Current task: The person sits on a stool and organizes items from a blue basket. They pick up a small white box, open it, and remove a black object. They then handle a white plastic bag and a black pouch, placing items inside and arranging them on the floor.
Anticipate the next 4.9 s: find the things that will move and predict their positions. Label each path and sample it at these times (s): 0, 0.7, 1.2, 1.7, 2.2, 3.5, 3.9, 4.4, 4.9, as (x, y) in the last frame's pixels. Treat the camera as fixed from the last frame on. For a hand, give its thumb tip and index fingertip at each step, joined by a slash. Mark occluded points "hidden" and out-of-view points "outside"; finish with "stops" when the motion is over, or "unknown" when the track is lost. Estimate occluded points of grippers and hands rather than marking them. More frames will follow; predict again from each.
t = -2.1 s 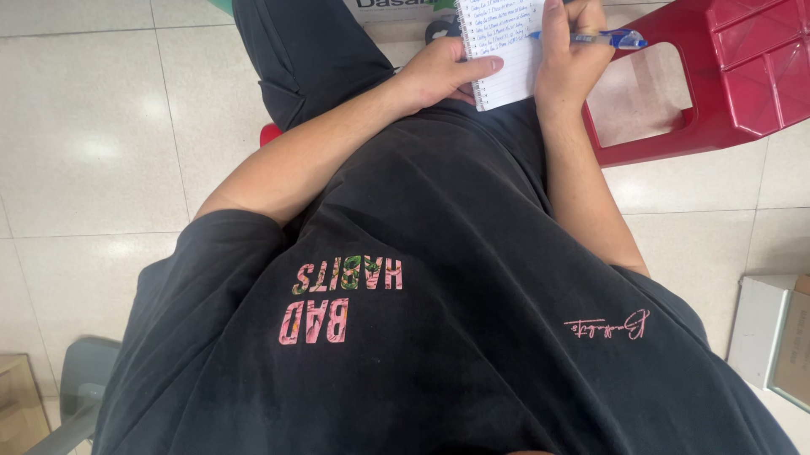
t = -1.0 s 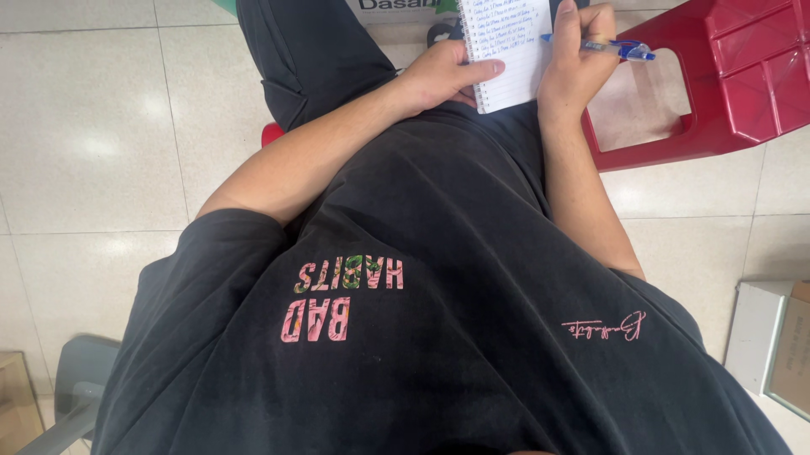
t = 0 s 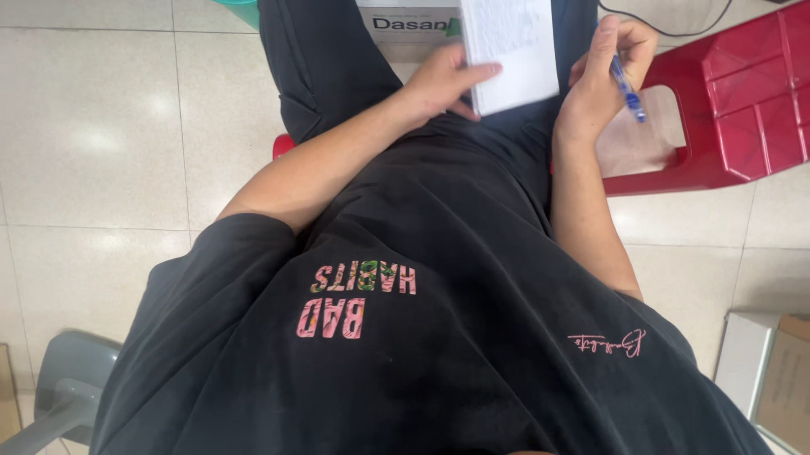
small spiral notebook: (510, 53) (454, 4) outside outside stops
blue ballpoint pen: (623, 80) (599, 46) (574, 19) outside outside hidden outside stops
left hand: (500, 77)/(502, 63) (465, 13)/(456, 3) outside unknown
right hand: (617, 30)/(610, 44) (596, 34)/(624, 6) (589, 14)/outside outside outside outside (340, 22)/outside (391, 53)/(400, 2) (427, 12)/outside

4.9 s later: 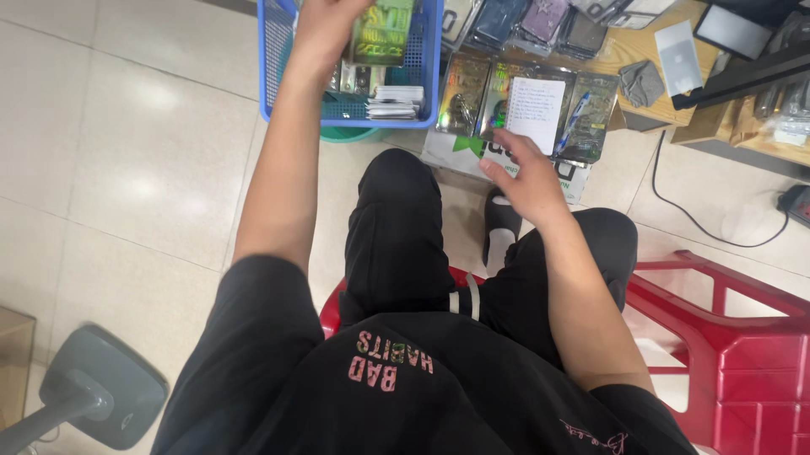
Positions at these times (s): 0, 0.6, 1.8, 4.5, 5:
green holographic screen protector box: hidden (480, 184) (466, 268) (504, 172) (438, 166)
stack of white sleeves: hidden hidden hidden (536, 288) (516, 290)
right hand: (483, 166)/(494, 136) (505, 255)/(507, 228) (502, 337)/(516, 308) (552, 291)/(538, 261) (516, 308)/(530, 278)

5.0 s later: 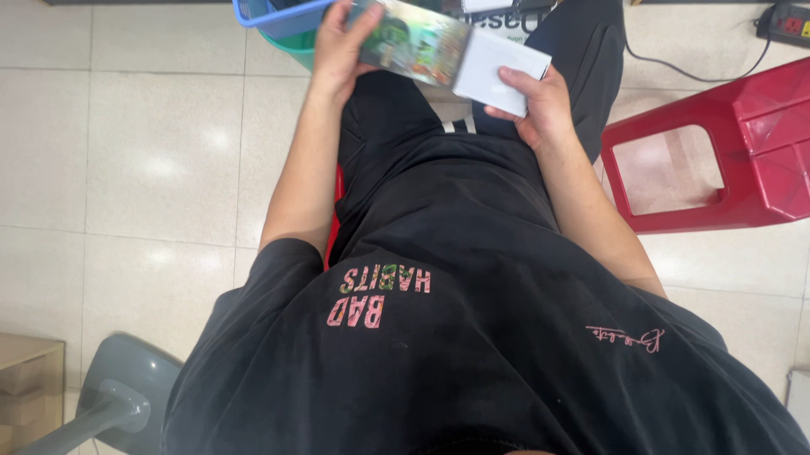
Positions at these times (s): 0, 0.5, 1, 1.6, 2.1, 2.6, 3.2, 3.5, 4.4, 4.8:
small spiral notebook: (487, 4) (487, 4) (487, 4) (487, 4) (487, 4) (487, 4) (487, 4) (487, 4) (487, 4) outside
green holographic screen protector box: (408, 42) (425, 31) (442, 21) (419, 37) (421, 19) stops
stack of white sleeves: (500, 72) (525, 48) outside outside (490, 50) outside outside outside outside outside
right hand: (503, 79)/(511, 63) (555, 59)/(545, 55) outside (599, 21)/(582, 16) (517, 64)/(512, 47) (455, 39)/(466, 14) outside outside/(442, 2) outside outside

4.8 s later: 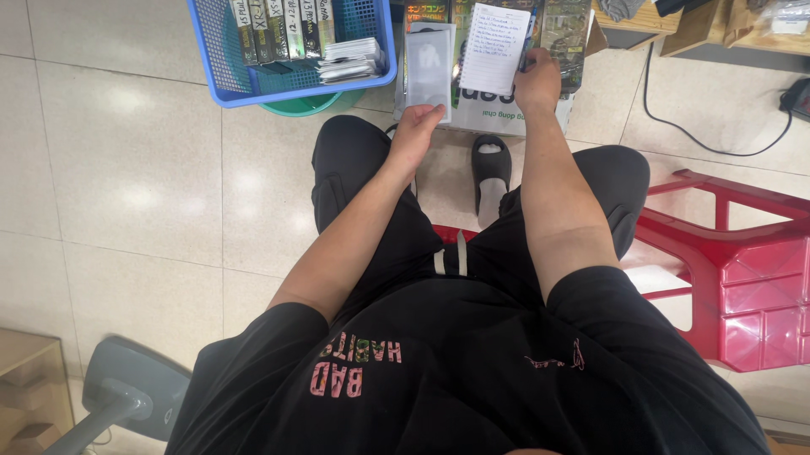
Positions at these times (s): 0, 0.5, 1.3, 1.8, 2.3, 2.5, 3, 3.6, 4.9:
stack of white sleeves: (429, 71) (426, 69) (424, 36) (424, 36) (424, 36) (424, 36) (424, 36) (424, 36) hidden
white paper sleeve with logo: hidden hidden (432, 86) (436, 84) (434, 75) (438, 74) (447, 104) (462, 144) (465, 91)
black glass screen protector: hidden hidden hidden hidden hidden hidden hidden (535, 86) (527, 102)
left hand: (445, 107)/(443, 113) (447, 111)/(445, 117) (419, 71)/(388, 89) (415, 45)/(404, 53) (403, 62)/(407, 75) (409, 67)/(410, 95) (469, 101)/(471, 89) (480, 148)/(486, 139) (434, 68)/(437, 72)
right hand: (516, 70)/(528, 54) (510, 50)/(514, 57) (453, 109)/(456, 114) (452, 113)/(452, 118) (447, 106)/(447, 110) (456, 101)/(458, 105) (487, 119)/(486, 113) (579, 55)/(579, 60) (529, 92)/(531, 85)

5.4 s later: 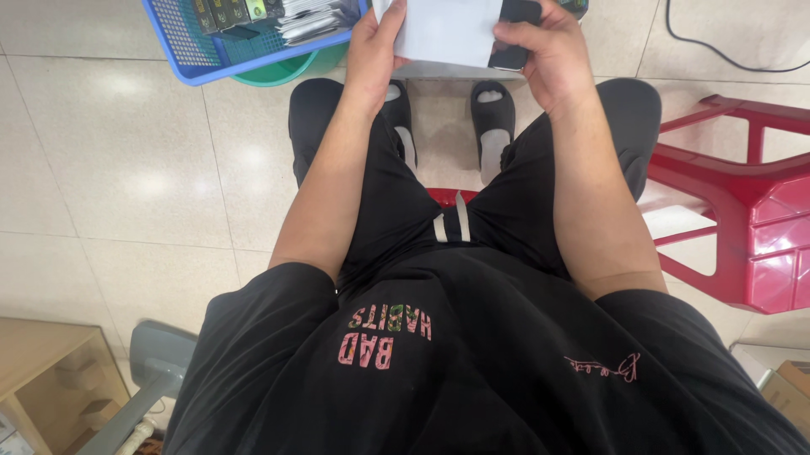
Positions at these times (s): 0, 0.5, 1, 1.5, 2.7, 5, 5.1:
white paper sleeve with logo: (443, 30) (430, 7) (419, 16) (413, 15) outside (468, 79) (464, 100)
black glass screen protector: (514, 34) (505, 24) (483, 39) (484, 40) outside (561, 43) (500, 56)
left hand: (401, 3)/(417, 8) (402, 2)/outside (414, 5)/(436, 6) (413, 4)/(436, 2) (409, 5)/outside (470, 52)/(501, 65) (460, 28)/(508, 56)
right hand: (498, 36)/(511, 21) (502, 6)/(491, 18) (472, 39)/(488, 14) (468, 33)/(484, 14) outside outside (544, 6)/(555, 6)

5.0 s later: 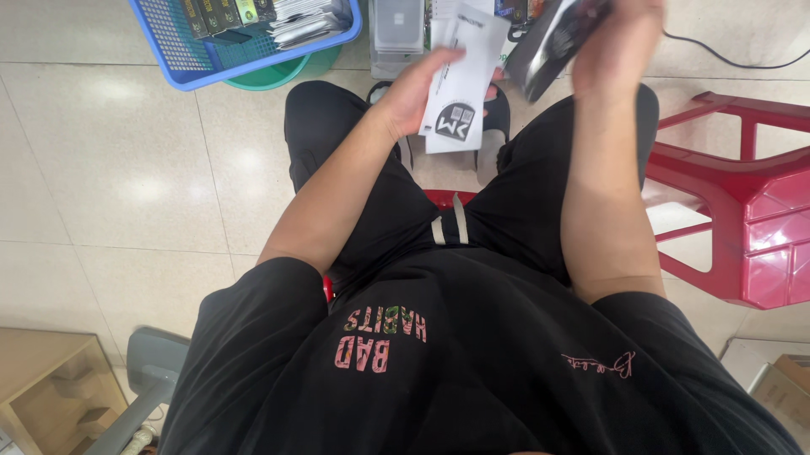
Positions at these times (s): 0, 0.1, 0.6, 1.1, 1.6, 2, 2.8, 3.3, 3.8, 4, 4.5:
white paper sleeve with logo: (463, 81) (459, 102) (442, 130) (443, 127) (377, 21) (417, 53) hidden hidden (390, 24) (340, 17) (397, 83)
black glass screen protector: (554, 44) (494, 58) (445, 78) (442, 75) (410, 59) (377, 36) (374, 27) (403, 23) (423, 70) (396, 47) (404, 32)
left hand: (465, 54)/(495, 67) (455, 31)/(502, 58) (423, 20)/(450, 37) (443, 43)/(468, 49) (393, 15)/(424, 22) (320, 5)/outside (328, 13)/outside (373, 16)/(430, 12) (393, 16)/(422, 13) (353, 1)/(395, 15) outside/(406, 2)
right hand: outside (538, 7)/(548, 8) (436, 48)/outside (437, 53)/outside (400, 129)/(399, 32) (388, 147)/(383, 70) (370, 140)/(369, 56) (372, 119)/(388, 25) (414, 74)/outside (407, 98)/(415, 13) (429, 62)/(441, 43)

